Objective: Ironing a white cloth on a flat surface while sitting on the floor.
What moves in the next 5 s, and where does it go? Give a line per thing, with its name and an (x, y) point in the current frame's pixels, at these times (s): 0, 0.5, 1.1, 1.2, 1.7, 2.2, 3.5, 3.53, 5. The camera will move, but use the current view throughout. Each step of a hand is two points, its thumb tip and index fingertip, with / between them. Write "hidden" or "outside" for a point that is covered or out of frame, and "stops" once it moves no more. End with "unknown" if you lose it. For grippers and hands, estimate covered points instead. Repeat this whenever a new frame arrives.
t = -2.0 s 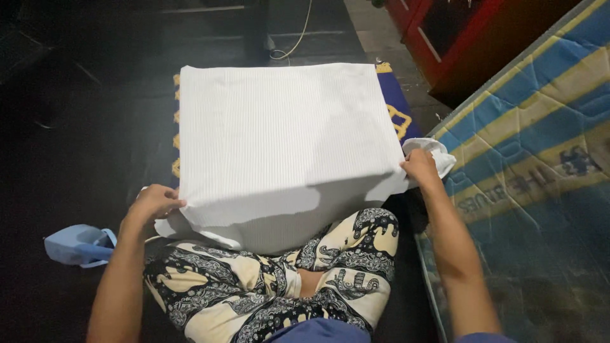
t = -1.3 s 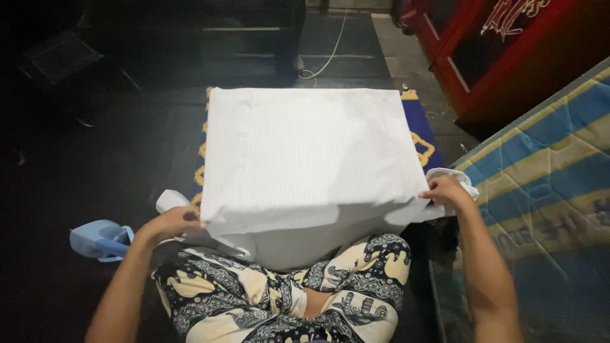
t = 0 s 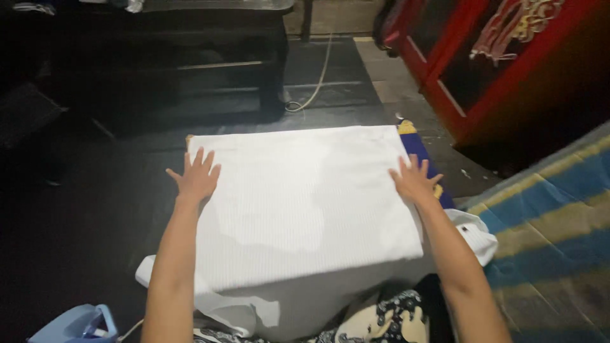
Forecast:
white pinstriped shirt: (305, 217) (302, 200) (296, 197) (297, 193) (309, 197) (310, 192) (313, 188) (313, 188) (308, 194)
left hand: (217, 166)/(209, 152) (219, 146)/(207, 131) (221, 144)/(209, 129) (221, 143)/(210, 128) (227, 147)/(216, 130) (311, 119)/(309, 109) (378, 114)/(380, 110) (380, 114)/(382, 110) (230, 149)/(219, 135)
right hand: (386, 174)/(396, 159) (372, 126)/(382, 114) (319, 144)/(319, 127) (326, 144)/(325, 127) (395, 131)/(402, 116) (406, 126)/(407, 123) (414, 127)/(415, 123) (413, 126)/(414, 122) (410, 119)/(418, 117)

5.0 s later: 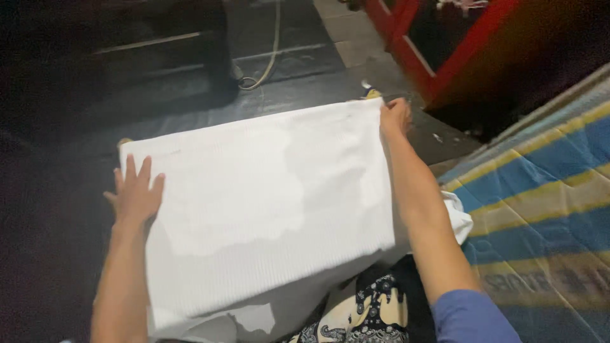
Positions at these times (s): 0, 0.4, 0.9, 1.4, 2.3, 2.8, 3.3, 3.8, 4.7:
white pinstriped shirt: (270, 214) (285, 205) (279, 206) (282, 220) (277, 207) (258, 191) (257, 193) (258, 194) (268, 228)
left hand: (161, 176)/(145, 158) (246, 178)/(240, 154) (128, 158)/(107, 142) (191, 251)/(178, 227) (142, 182)/(135, 168) (121, 165)/(108, 146) (111, 166)/(105, 146) (123, 162)/(112, 143) (167, 217)/(148, 194)
right hand: (382, 107)/(391, 104) (260, 169)/(263, 144) (264, 168)/(267, 143) (266, 177)/(267, 153) (153, 159)/(143, 154) (145, 157)/(134, 143) (147, 155)/(136, 142) (144, 155)/(134, 140) (240, 213)/(234, 183)

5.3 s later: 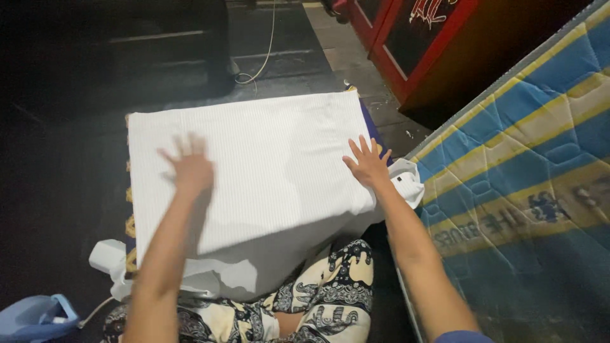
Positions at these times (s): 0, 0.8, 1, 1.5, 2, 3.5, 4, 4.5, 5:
white pinstriped shirt: (257, 191) (275, 180) (268, 188) (254, 186) (259, 173) (260, 187) (271, 189) (245, 182) (260, 183)
left hand: (211, 165)/(200, 138) (169, 206)/(156, 186) (169, 203)/(158, 183) (183, 149)/(172, 132) (181, 115)/(165, 101) (264, 185)/(259, 164) (182, 202)/(168, 182) (289, 198)/(285, 173) (203, 175)/(191, 156)
right hand: (344, 158)/(351, 140) (342, 160)/(349, 143) (292, 177)/(291, 154) (329, 131)/(337, 112) (341, 95)/(352, 83) (311, 176)/(317, 154) (344, 175)/(351, 155) (344, 203)/(352, 181) (344, 171)/(354, 151)

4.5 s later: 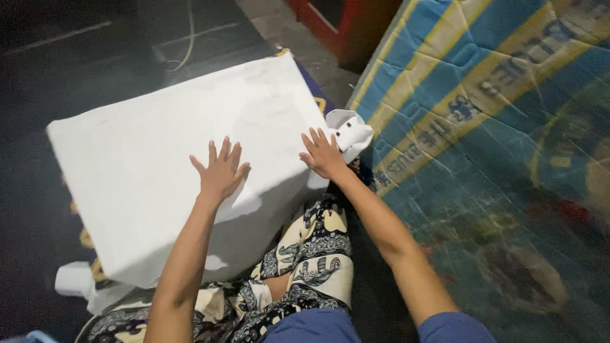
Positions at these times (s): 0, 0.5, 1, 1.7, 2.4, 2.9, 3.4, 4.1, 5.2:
white pinstriped shirt: (205, 167) (216, 161) (207, 149) (139, 160) stops
blue electric iron: (29, 338) (29, 338) (29, 338) (29, 338) (29, 338) outside (44, 299) (303, 132) (247, 117)
left hand: (248, 165)/(237, 143) (158, 166)/(139, 152) (85, 139)/(64, 127) (46, 259)/(41, 252) outside outside outside (191, 192)/(185, 176) (140, 148)/(124, 131)
right hand: (301, 157)/(303, 135) (295, 128)/(300, 108) (275, 75)/(283, 61) (203, 151)/(200, 136) outside outside outside (290, 138)/(287, 146) (208, 85)/(209, 74)

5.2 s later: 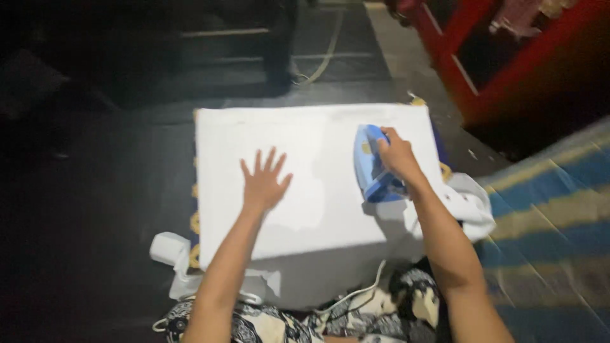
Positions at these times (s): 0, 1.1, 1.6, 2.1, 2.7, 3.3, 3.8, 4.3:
blue electric iron: (377, 165) (387, 209) (362, 133) (380, 198) (386, 154) (377, 159) (403, 208) (393, 138)
left hand: (290, 176)/(282, 154) (307, 163)/(297, 142) (310, 161)/(299, 140) (314, 166)/(304, 143) (310, 161)/(299, 140) (308, 166)/(298, 144) (310, 163)/(298, 142) (316, 162)/(306, 140)
right hand: (381, 141)/(383, 128) (397, 193)/(398, 180) (363, 106)/(366, 97) (390, 179)/(393, 167) (392, 132)/(395, 120) (382, 136)/(386, 125) (418, 192)/(422, 179) (401, 111)/(405, 102)

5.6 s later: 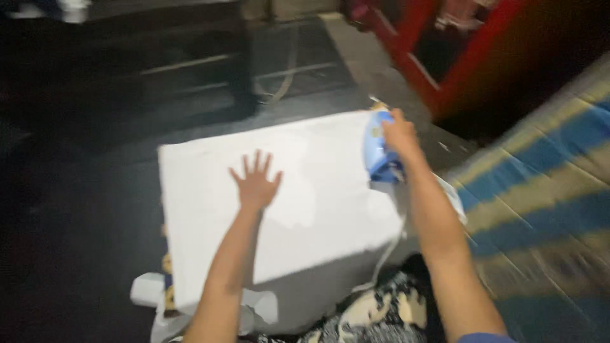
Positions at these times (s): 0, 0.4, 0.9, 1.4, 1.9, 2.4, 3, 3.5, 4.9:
blue electric iron: (383, 148) (381, 144) (380, 242) (347, 166) (334, 163) (372, 245) (331, 159) (353, 203) (392, 204)
left hand: (280, 174)/(268, 154) (284, 178)/(271, 157) (277, 189)/(267, 167) (279, 184)/(273, 164) (279, 186)/(272, 167) (282, 186)/(273, 166) (283, 191)/(276, 171) (284, 184)/(278, 164) (334, 189)/(326, 167)
right hand: (386, 122)/(393, 112) (384, 117)/(392, 108) (377, 218)/(380, 205) (345, 140)/(348, 131) (329, 138)/(332, 129) (372, 223)/(375, 208) (327, 134)/(332, 125) (350, 177)/(354, 167) (391, 176)/(398, 166)

